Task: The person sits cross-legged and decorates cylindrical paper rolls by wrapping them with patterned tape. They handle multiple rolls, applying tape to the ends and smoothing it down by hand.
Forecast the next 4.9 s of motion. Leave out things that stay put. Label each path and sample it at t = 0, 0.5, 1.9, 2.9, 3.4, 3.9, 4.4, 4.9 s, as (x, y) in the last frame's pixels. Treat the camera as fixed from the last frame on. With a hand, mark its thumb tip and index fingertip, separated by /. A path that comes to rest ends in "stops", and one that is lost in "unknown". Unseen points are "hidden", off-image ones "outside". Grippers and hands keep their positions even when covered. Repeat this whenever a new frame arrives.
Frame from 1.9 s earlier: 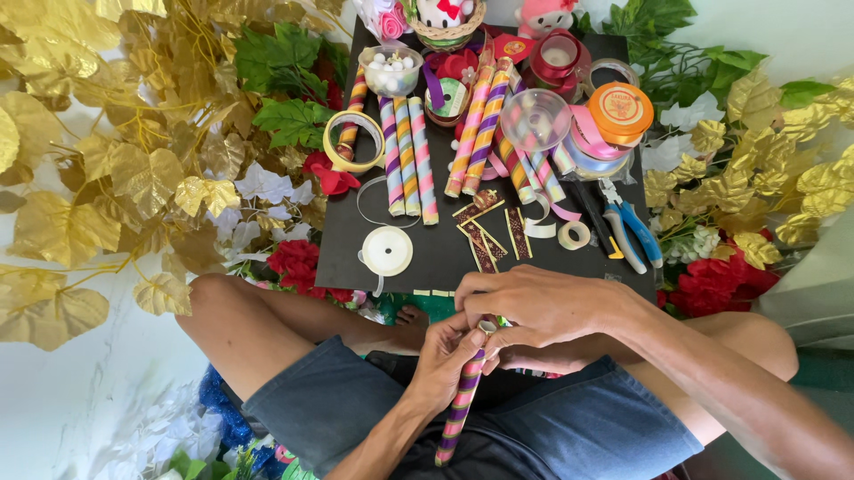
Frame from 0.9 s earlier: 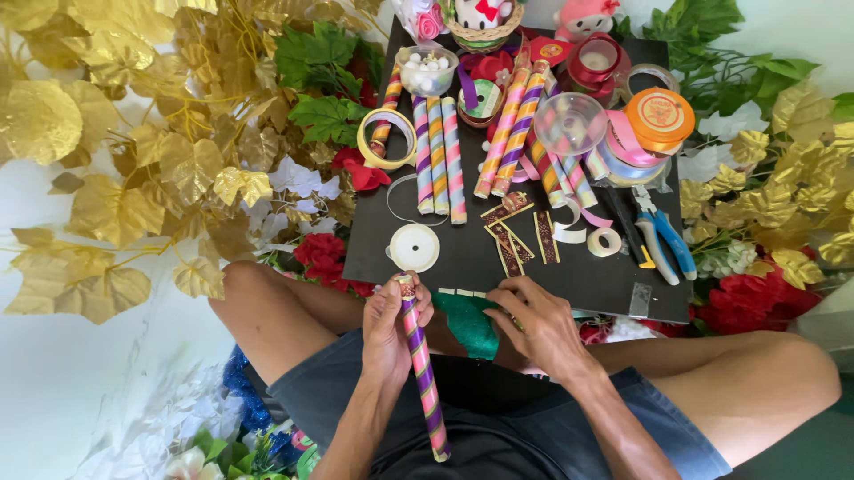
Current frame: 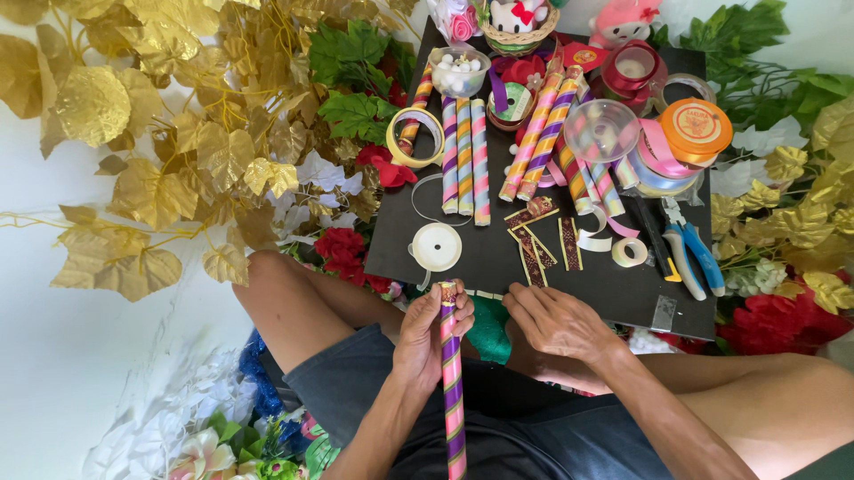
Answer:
pink and purple striped paper roll: (452, 383) (452, 384) (475, 392) stops
small cream piece of tape: (494, 296) (514, 288) hidden hidden hidden hidden hidden hidden
left hand: (441, 285)/(461, 288) (447, 289)/(465, 292) (474, 312)/(488, 308) stops
right hand: (518, 306)/(508, 297) (530, 281)/(517, 285) (493, 326)/(496, 317) (492, 330)/(494, 316) (488, 328)/(492, 315) (483, 331)/(489, 313) (485, 329)/(487, 311) (487, 334)/(484, 302)

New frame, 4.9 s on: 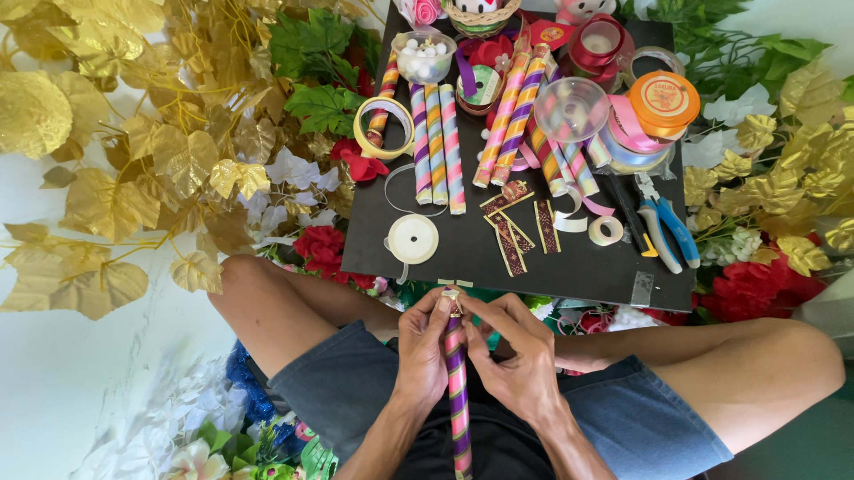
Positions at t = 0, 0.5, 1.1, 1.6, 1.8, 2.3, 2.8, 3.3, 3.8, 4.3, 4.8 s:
pink and purple striped paper roll: (458, 387) (459, 387) (461, 385) (465, 386) (465, 386) (465, 388) (456, 383) (474, 385) (482, 389) (480, 370) (484, 372)
left hand: (450, 299)/(463, 296) (452, 294)/(472, 299) (457, 302)/(472, 299) (463, 306)/(477, 302) (464, 310)/(477, 305) (464, 311)/(477, 304) (455, 299)/(465, 298) (488, 303)/(506, 316) (495, 318)/(526, 349) (504, 294)/(525, 323) (518, 305)/(521, 336)
right hand: (467, 324)/(460, 292) (467, 328)/(472, 305) (466, 318)/(471, 305) (474, 323)/(479, 310) (474, 323)/(479, 313) (475, 327)/(478, 314) (451, 348)/(461, 308) (514, 302)/(498, 271) (507, 310)/(490, 315) (556, 285)/(500, 270) (528, 283)/(503, 299)

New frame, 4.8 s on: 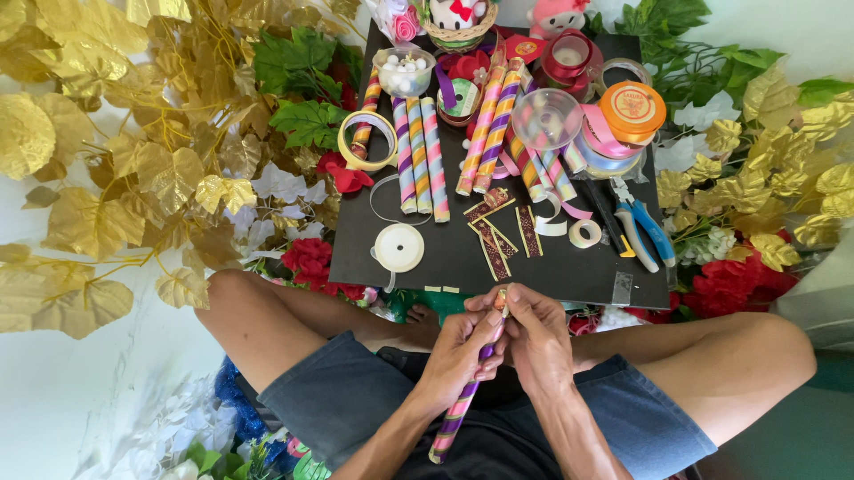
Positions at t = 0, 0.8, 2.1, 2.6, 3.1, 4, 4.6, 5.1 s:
pink and purple striped paper roll: (471, 377) (457, 351) (432, 329) (429, 323) (406, 274) (418, 232) (447, 250) (456, 269)
maroon and gold patterned ribbon strip: (492, 251) (492, 251) (492, 251) (490, 249) (490, 244) (512, 235) (526, 208) (527, 196)
left hand: (501, 310)/(505, 340) (444, 274)/(475, 295) (451, 297)/(465, 271) (435, 273)/(465, 264) (343, 213)/(379, 200) (387, 154)/(431, 163) (448, 176)/(459, 173) (481, 204)/(491, 198)
right hand: (509, 288)/(487, 305) (529, 309)/(477, 296) (491, 264)/(513, 255) (497, 264)/(511, 256) (492, 262)/(501, 261) (520, 243)/(516, 242) (529, 210)/(525, 212) (531, 200)/(526, 196)

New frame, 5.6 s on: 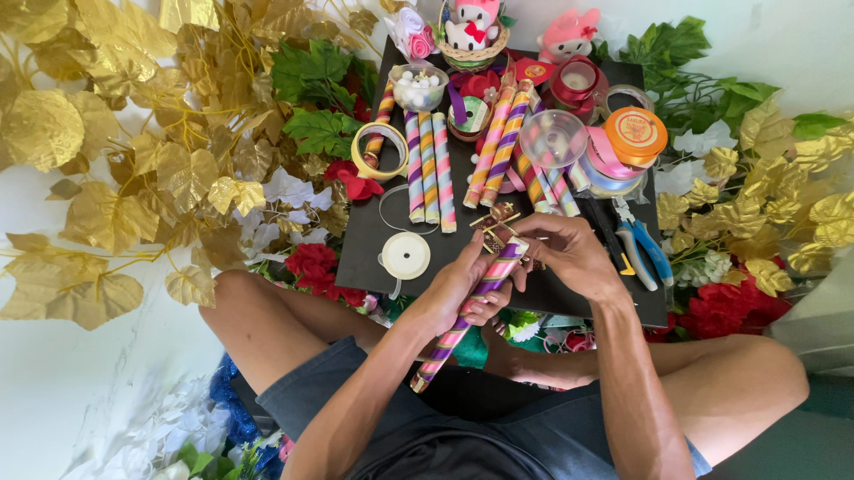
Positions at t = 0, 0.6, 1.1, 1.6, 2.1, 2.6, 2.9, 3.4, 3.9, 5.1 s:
pink and purple striped paper roll: (468, 315) (473, 323) (476, 329) (476, 328) (478, 334) (479, 341) (481, 340) (476, 334) (481, 327) (489, 339)
maroon and gold patterned ribbon strip: (526, 249) (528, 259) (529, 265) (528, 266) hidden hidden hidden (520, 271) hidden hidden
left hand: (477, 232)/(520, 286) (500, 242)/(516, 309) (501, 240)/(518, 321) (511, 244)/(516, 322) (509, 248)/(514, 325) (511, 255)/(515, 330) (513, 256)/(513, 328) (504, 253)/(506, 320) (511, 275)/(501, 321) (521, 281)/(541, 274)
right hand: (512, 242)/(499, 240) (519, 247)/(509, 249) (523, 250)/(512, 254) (521, 250)/(510, 253) (512, 253)/(502, 261) (511, 256)/(498, 260) (513, 255)/(503, 260) (524, 263)/(515, 269) (529, 280)/(517, 288) (536, 290)/(531, 296)

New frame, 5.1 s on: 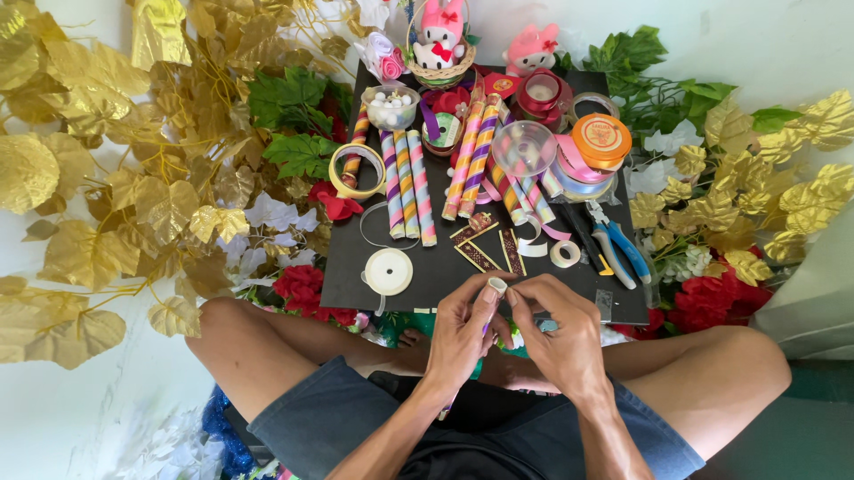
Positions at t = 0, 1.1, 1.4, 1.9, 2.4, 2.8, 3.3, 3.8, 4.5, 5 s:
pink and purple striped paper roll: (470, 348) (464, 379) (458, 385) (461, 402) (465, 405) (469, 404) (471, 406) (488, 397) (475, 424) (482, 420)
maroon and gold patterned ribbon strip: hidden (513, 317) (517, 331) (520, 346) (522, 343) (524, 349) (524, 352) (523, 361) (522, 374) (525, 380)
left hand: (496, 288)/(517, 280) (497, 294)/(507, 319) (504, 310)/(504, 339) (510, 323)/(515, 352) (509, 325)/(526, 359) (514, 334)/(526, 361) (515, 338)/(527, 364) (518, 351)/(534, 369) (519, 360)/(529, 382) (524, 366)/(536, 392)
right hand: (510, 296)/(507, 303) (523, 299)/(504, 287) (524, 327)/(512, 313) (523, 341)/(516, 328) (526, 338)/(518, 332) (520, 344)/(521, 340) (521, 348)/(519, 344) (525, 357)/(524, 355) (538, 372)/(528, 366) (537, 376)/(529, 367)

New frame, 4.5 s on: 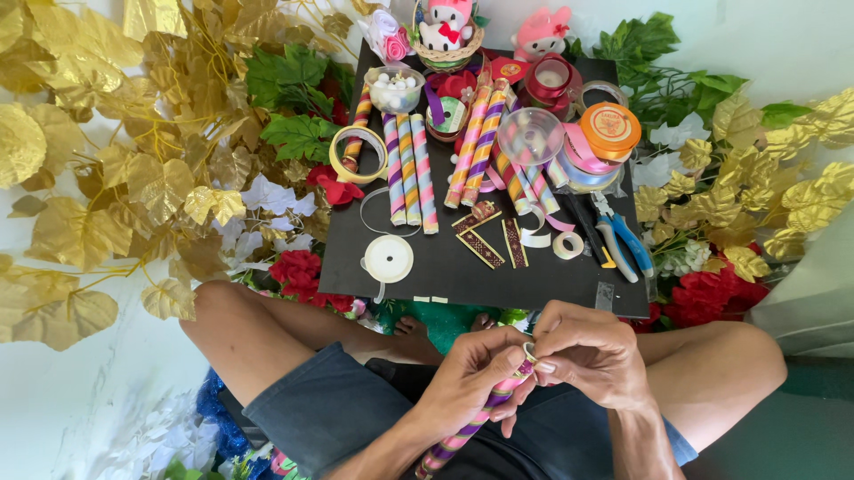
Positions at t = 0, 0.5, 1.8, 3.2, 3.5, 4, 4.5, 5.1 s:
pink and purple striped paper roll: (476, 416) (483, 412) (482, 411) (485, 407) (486, 400) (484, 401) (482, 393) (467, 356)
maroon and gold patterned ribbon strip: (526, 367) (529, 373) (525, 343) (522, 336) (522, 330) (519, 330) (527, 321) (532, 301)
left hand: (523, 352)/(532, 375) (529, 359)/(539, 385) (518, 338)/(543, 352) (521, 334)/(530, 365) (516, 327)/(530, 352) (516, 330)/(527, 353) (540, 348)/(539, 334) (538, 315)/(519, 309)
right hand: (542, 366)/(532, 359) (541, 369)/(533, 360) (534, 333)/(537, 347) (524, 323)/(529, 340) (521, 315)/(524, 330) (519, 316)/(527, 330) (532, 305)/(540, 323) (538, 286)/(541, 308)

